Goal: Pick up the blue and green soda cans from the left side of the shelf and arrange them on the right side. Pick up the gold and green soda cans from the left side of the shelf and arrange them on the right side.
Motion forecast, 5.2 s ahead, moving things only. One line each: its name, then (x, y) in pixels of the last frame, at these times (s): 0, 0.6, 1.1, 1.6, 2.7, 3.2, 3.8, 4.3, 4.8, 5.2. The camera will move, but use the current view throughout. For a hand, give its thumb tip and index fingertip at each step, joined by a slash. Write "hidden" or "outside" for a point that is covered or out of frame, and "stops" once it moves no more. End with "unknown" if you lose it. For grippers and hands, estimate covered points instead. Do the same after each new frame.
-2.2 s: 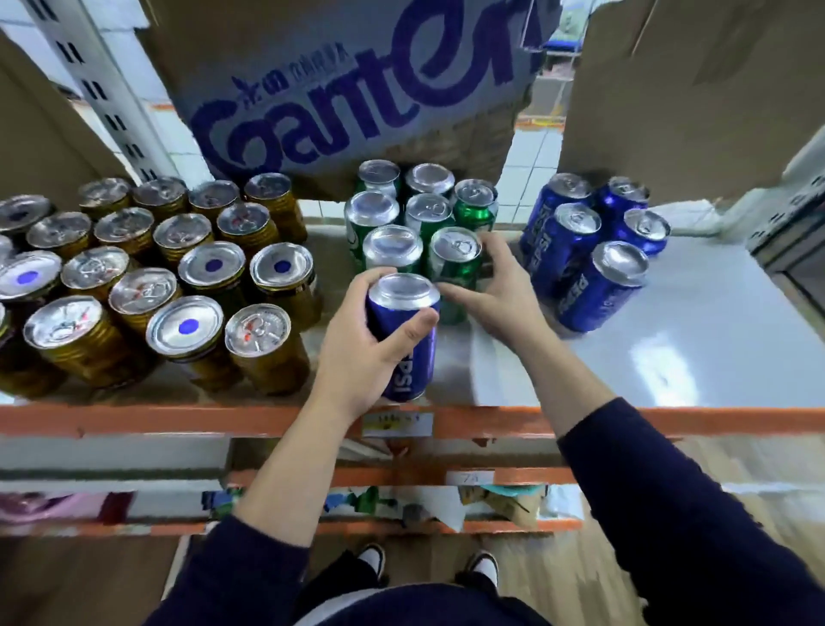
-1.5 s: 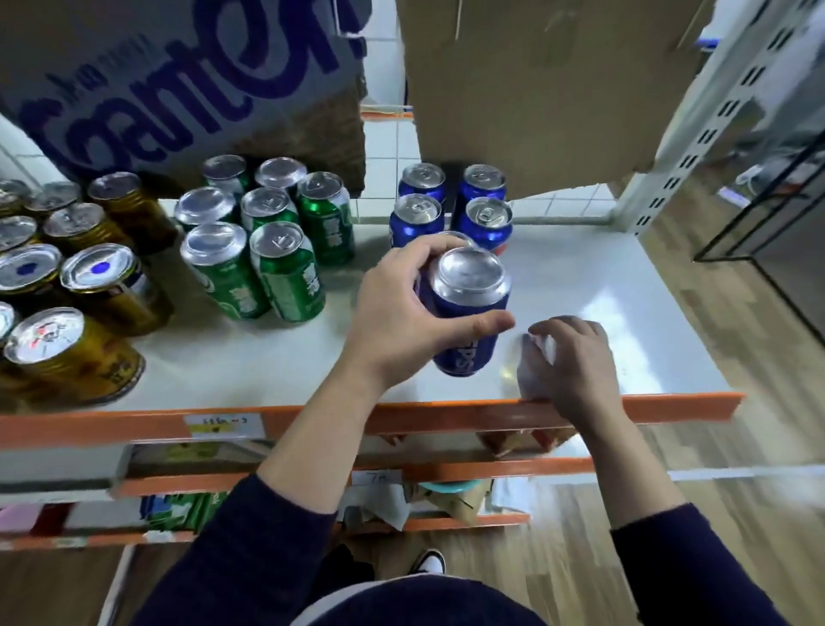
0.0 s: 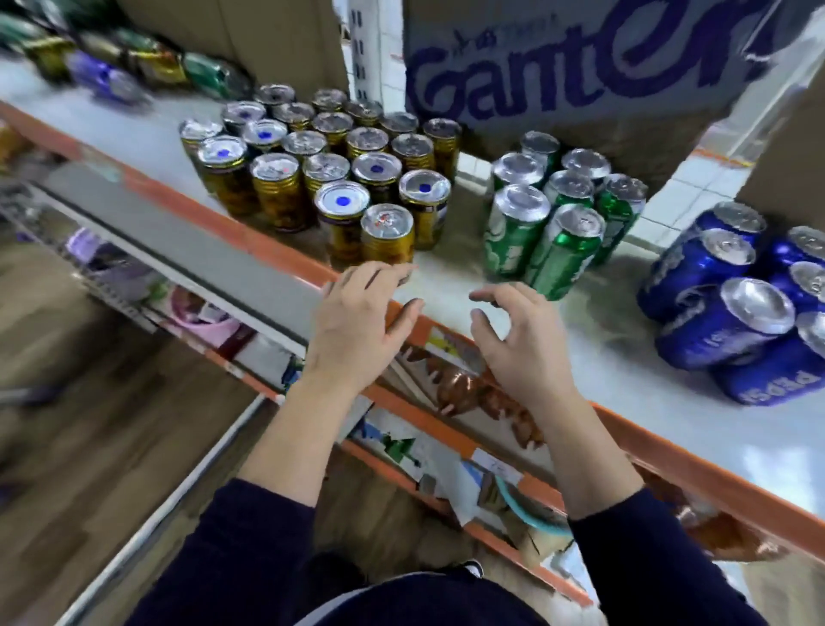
gold drink can: hidden hidden outside outside outside outside outside outside (17, 99) (71, 92)
green Sprite can: hidden hidden outside outside outside outside outside (24, 44) (50, 135) (78, 114)
left hand: (406, 298)/(394, 269) (29, 266)/(28, 246) outside outside outside outside outside outside/(17, 10) (18, 99)/(50, 80) (78, 89)/(102, 73)
right hand: (470, 312)/(466, 298) (117, 254)/(117, 241) (27, 154)/(23, 142) outside outside outside outside/(42, 1) (9, 35)/(70, 55) (38, 129)/(110, 127) (78, 96)/(140, 98)

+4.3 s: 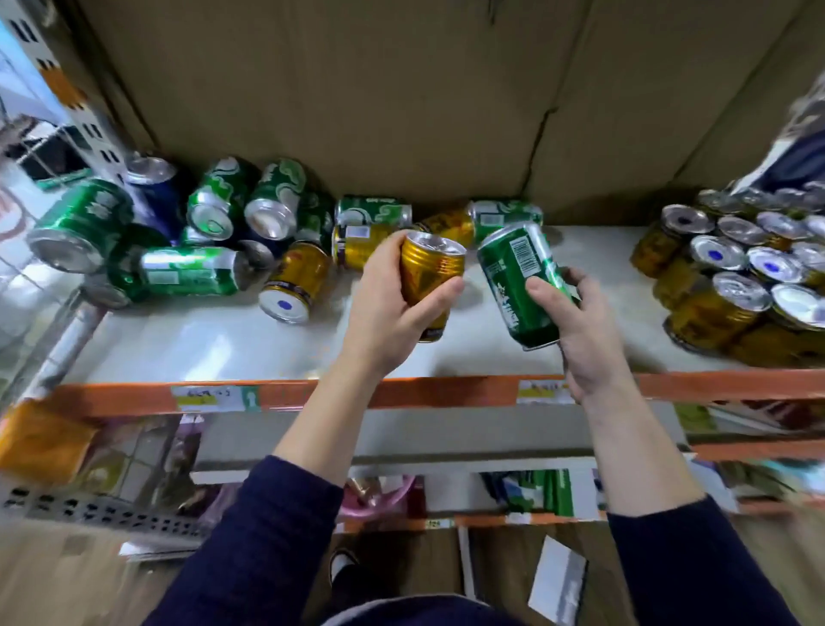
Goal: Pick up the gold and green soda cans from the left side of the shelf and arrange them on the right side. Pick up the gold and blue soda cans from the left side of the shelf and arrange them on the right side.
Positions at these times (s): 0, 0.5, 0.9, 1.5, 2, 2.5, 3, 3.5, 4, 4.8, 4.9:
gold drink can: (429, 284) (665, 362) (659, 319) (663, 284) (654, 290) stops
green Sprite can: (526, 285) (768, 384) (773, 342) (790, 313) outside outside outside outside stops
left hand: (459, 280)/(426, 241) (722, 365)/(666, 318) (710, 313)/(661, 278) (694, 302)/(667, 255) (782, 249)/(753, 224) outside outside outside outside (537, 410)/(506, 388) (492, 412)/(462, 391)
right hand: (515, 283)/(538, 270) (760, 389)/(772, 339) (777, 322)/(772, 289) (796, 288)/(797, 267) outside outside outside outside outside (626, 363)/(611, 337) (586, 365)/(571, 342)

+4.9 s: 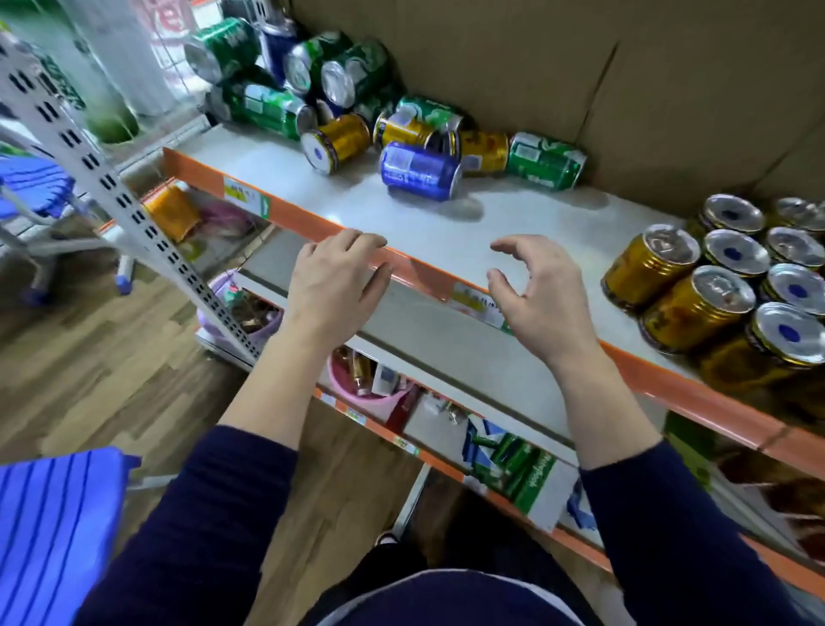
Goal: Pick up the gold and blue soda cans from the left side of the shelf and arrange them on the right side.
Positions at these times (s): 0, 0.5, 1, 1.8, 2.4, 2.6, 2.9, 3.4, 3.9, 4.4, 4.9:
gold can with blue dot: (336, 142) (336, 142) (339, 143) (358, 153) (630, 358) (790, 513) outside outside outside outside outside
blue Pepsi can: (420, 172) (420, 172) (417, 170) (442, 193) (765, 505) outside outside outside outside outside outside
left hand: (384, 259)/(376, 239) (330, 195)/(325, 183) (339, 164)/(326, 116) (362, 128)/(365, 114) (705, 378)/(695, 335) outside outside outside outside outside outside
right hand: (489, 268)/(490, 246) (421, 164)/(419, 150) (385, 181)/(402, 142) (407, 163)/(456, 152) (760, 472)/outside outside outside outside outside outside outside

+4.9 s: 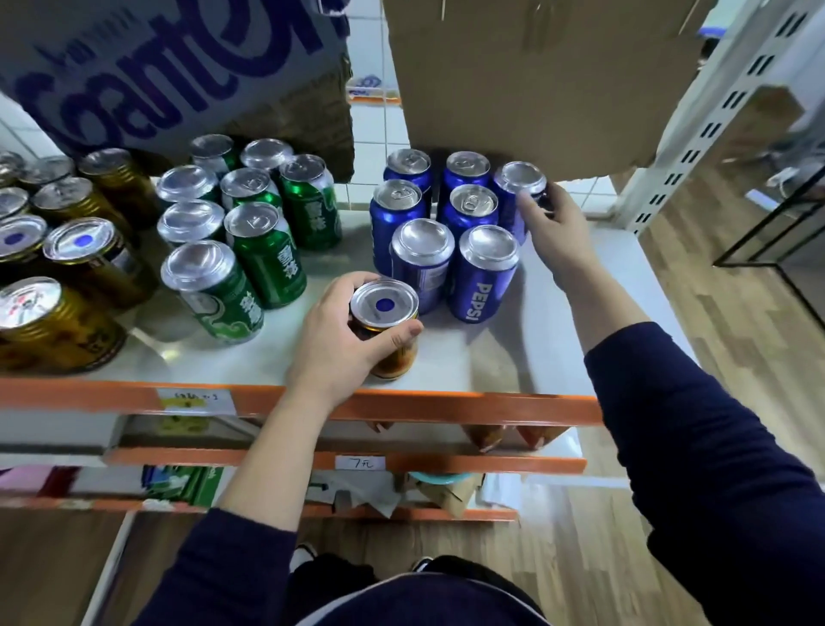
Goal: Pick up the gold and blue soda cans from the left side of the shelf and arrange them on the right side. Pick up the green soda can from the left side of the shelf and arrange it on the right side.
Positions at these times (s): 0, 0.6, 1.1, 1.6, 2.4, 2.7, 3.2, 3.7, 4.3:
gold can with blue dot: (385, 325) (255, 360) outside outside (128, 213) stops
left hand: (418, 325)/(384, 281) (277, 361)/(242, 311) outside outside (119, 216)/(152, 190) (98, 208)/(108, 169) outside outside outside
right hand: (518, 195)/(523, 190) (352, 240)/(351, 224) (101, 331)/(106, 318) (142, 360)/(161, 360) (143, 358)/(166, 358) (146, 360)/(163, 361) outside outside outside

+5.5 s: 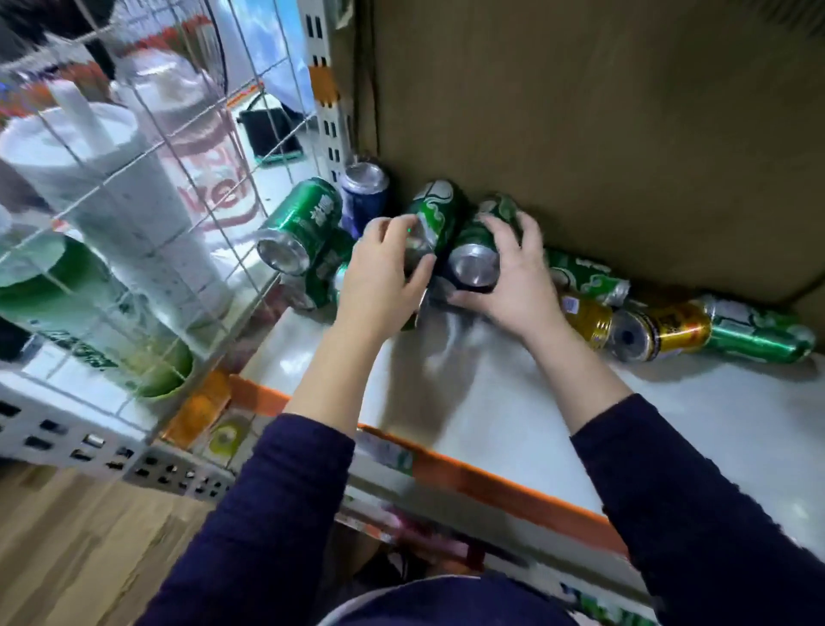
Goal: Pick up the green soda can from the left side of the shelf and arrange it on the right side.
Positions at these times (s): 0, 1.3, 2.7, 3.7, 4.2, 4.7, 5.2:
green Sprite can: (429, 219) outside outside outside outside outside outside
green Sprite can: (483, 243) outside hidden outside outside outside outside
left hand: (431, 260)/(415, 222) outside outside outside outside outside outside
right hand: (449, 295)/(481, 222) outside unknown

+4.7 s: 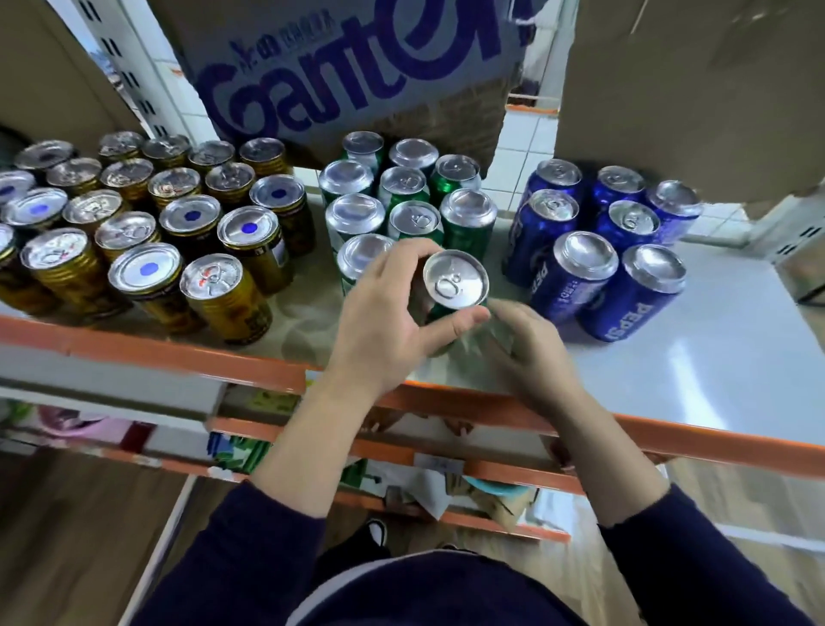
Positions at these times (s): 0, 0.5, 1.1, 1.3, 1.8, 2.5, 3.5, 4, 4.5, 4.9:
left hand: (482, 305)/(441, 261) (460, 284)/(429, 239) (316, 333)/(303, 298) (180, 403)/(173, 377) outside outside outside outside outside outside
right hand: (479, 334)/(478, 305) (492, 366)/(487, 348) (398, 374)/(393, 359) (286, 403)/(276, 386) outside outside outside outside outside outside

